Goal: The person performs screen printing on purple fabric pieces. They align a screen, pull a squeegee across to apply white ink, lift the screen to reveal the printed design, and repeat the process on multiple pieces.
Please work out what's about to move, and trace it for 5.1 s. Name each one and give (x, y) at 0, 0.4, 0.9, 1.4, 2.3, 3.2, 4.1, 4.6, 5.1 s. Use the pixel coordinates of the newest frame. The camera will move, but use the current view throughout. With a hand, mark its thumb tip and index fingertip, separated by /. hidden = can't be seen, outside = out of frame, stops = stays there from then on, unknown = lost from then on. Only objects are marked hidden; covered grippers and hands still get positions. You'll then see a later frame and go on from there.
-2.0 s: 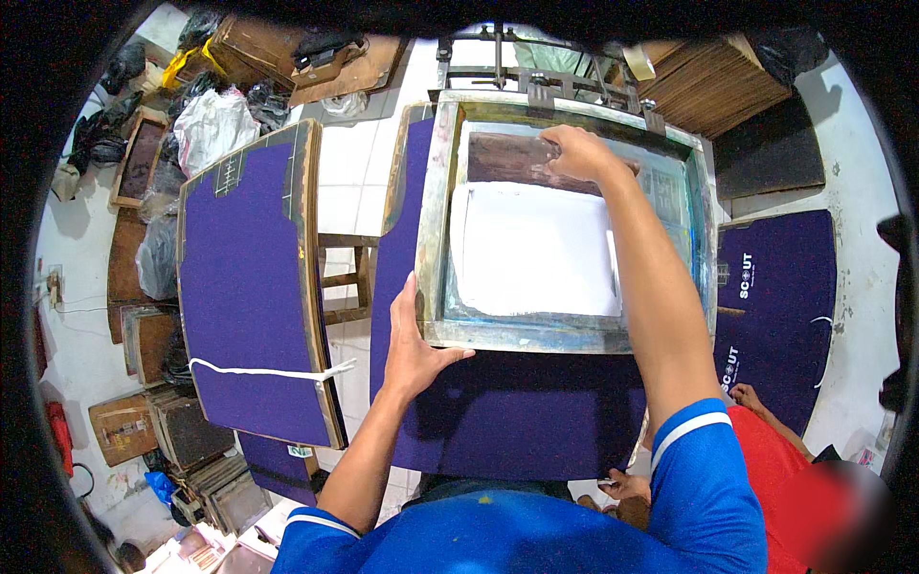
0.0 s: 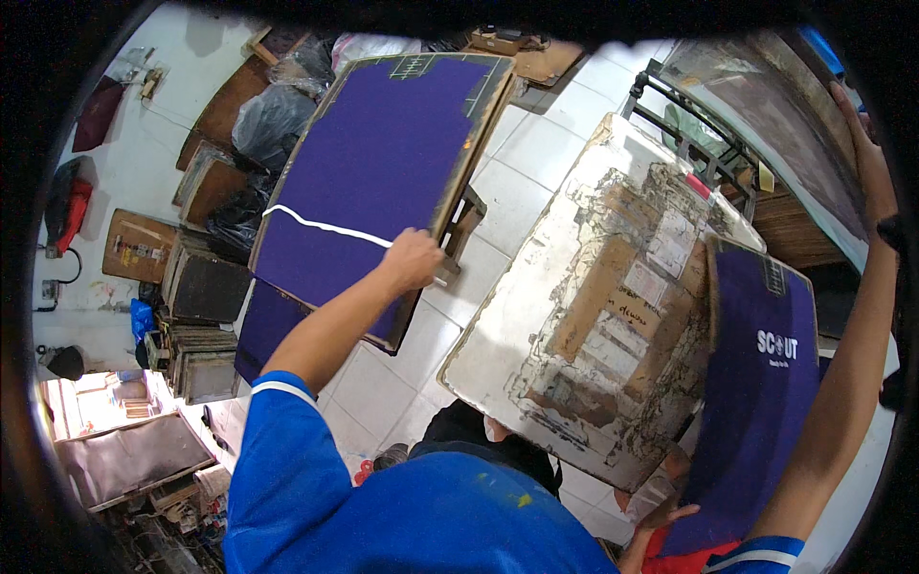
screen printing frame: (768, 122) (767, 125) (833, 182) (888, 293) (860, 237) (714, 250) (682, 260) stops
wooden squeegee: hidden hidden hidden hidden hidden (698, 291) (676, 234) (668, 259) (676, 242)
purple fabric board with white strap: (373, 187) (461, 261) (479, 263) (597, 309) (614, 309) (633, 329) stops
left hand: (427, 269)/(423, 267) (510, 338)/(516, 332) (323, 350)/(324, 367) (447, 356)/(422, 347) (460, 373)/(435, 345) (621, 285)/(621, 280) (581, 313)/(555, 252) stops
right hand: (848, 118)/(842, 91) (848, 113)/(837, 85) (831, 111)/(849, 118) (823, 81)/(849, 137) unknown

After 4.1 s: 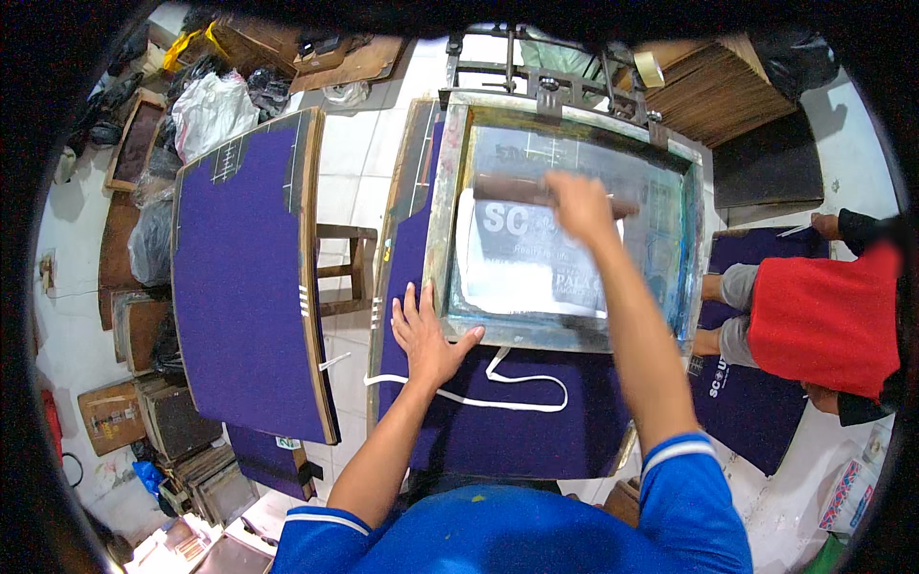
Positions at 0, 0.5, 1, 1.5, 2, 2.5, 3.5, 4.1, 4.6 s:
screen printing frame: (572, 222) (568, 221) (570, 224) (579, 229) (572, 228) (586, 236) (797, 117) (857, 177) (686, 38)
wooden squeegee: (554, 195) (554, 230) (555, 207) (555, 282) (558, 177) (564, 310) hidden hidden hidden
purple fabric board with white strap: (503, 366) (503, 366) (503, 366) (503, 366) (503, 366) (503, 366) (521, 304) (518, 313) (510, 302)
left hand: (480, 333)/(424, 284) (480, 333)/(424, 285) (479, 336)/(431, 286) (463, 345)/(449, 314) (461, 351)/(436, 290) (461, 350)/(397, 259) (442, 415)/(428, 416) (447, 410)/(432, 403) (351, 394)/(319, 376)
right hand: (554, 202)/(548, 186) (556, 235)/(543, 224) (557, 205)/(546, 200) (560, 285)/(548, 276) (547, 185)/(548, 166) (555, 322)/(556, 294) unknown

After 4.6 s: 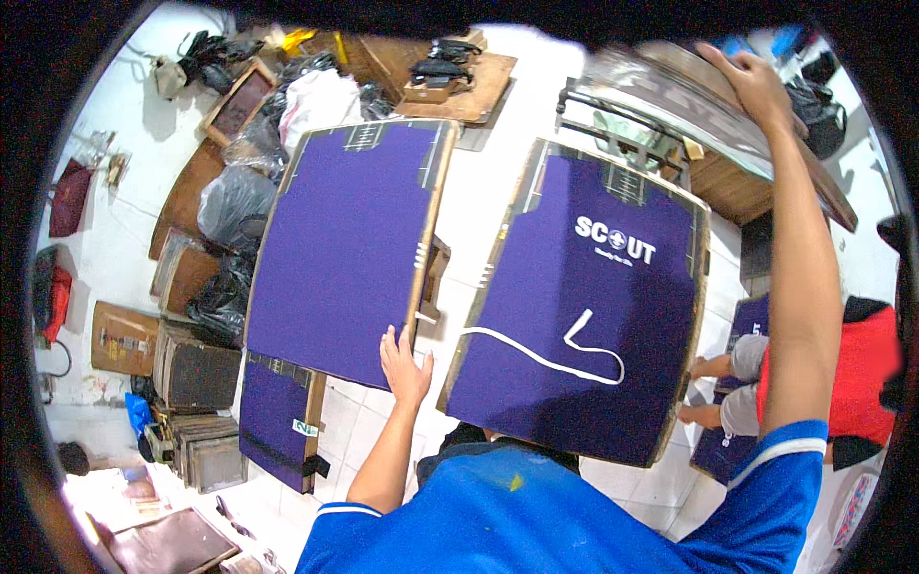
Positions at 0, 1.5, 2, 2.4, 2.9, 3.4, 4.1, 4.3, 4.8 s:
screen printing frame: (711, 112) (721, 131) (698, 115) (681, 110) (682, 98) (680, 104) (682, 106) (683, 101) (684, 96)
purple fabric board: (345, 251) (337, 244) (346, 235) (350, 240) (348, 240) (347, 238) (358, 253) (361, 261) (356, 253)
left hand: (430, 353)/(407, 327) (312, 337)/(337, 336) (327, 332)/(352, 342) (337, 335)/(360, 349) (340, 331)/(366, 339) (343, 329)/(368, 338) (357, 356)/(380, 365) (362, 367)/(385, 375) (419, 348)/(404, 326)
right hand: (709, 54)/(732, 69) (728, 71)/(745, 84) (721, 76)/(742, 91) (730, 77)/(745, 90) (742, 67)/(745, 68) (743, 74)/(752, 77) (745, 72)/(752, 75) (749, 72)/(750, 68) (751, 63)/(756, 62)

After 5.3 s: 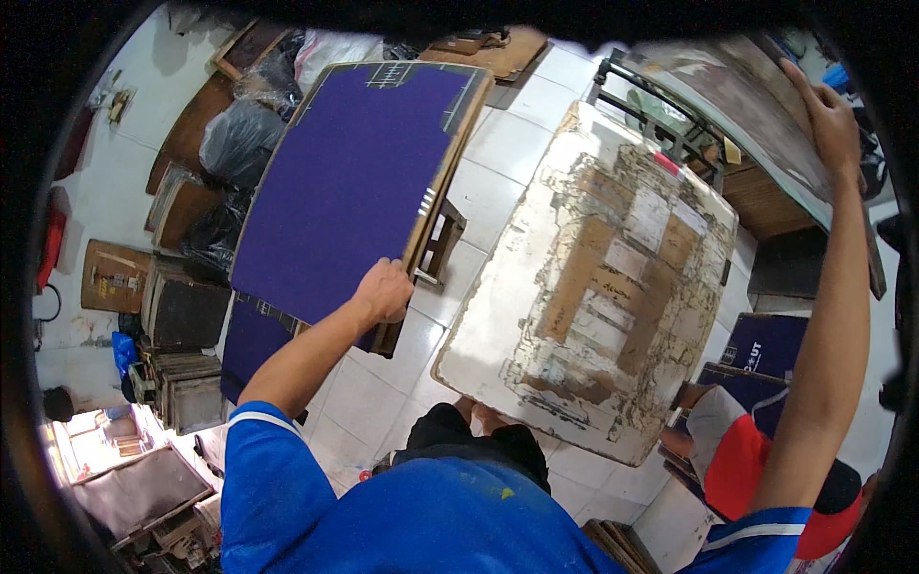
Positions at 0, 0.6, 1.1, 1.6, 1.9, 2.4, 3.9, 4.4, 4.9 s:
screen printing frame: (761, 115) (790, 147) (843, 223) (857, 242) (861, 246) (821, 179) (656, 232) stops
wooden squeegee: hidden hidden hidden hidden hidden hidden (636, 279) (645, 245) (636, 270)
purple fabric board: (352, 194) (464, 268) (462, 264) (584, 296) (591, 293) (593, 291) (571, 334) stops
left hand: (394, 305)/(391, 298) (448, 330)/(437, 313) (315, 361)/(312, 381) (436, 345)/(409, 349) (443, 365)/(416, 342) (455, 368)/(427, 346) (565, 295)/(545, 237) stops
right hand: (787, 81)/(801, 94) (785, 86)/(802, 90) (773, 68)/(802, 119) (772, 65)/(800, 106) (773, 56)/(799, 94) (781, 41)/(809, 91) (637, 278)/(633, 268) (647, 244)/(641, 232) (635, 276)/(630, 262)

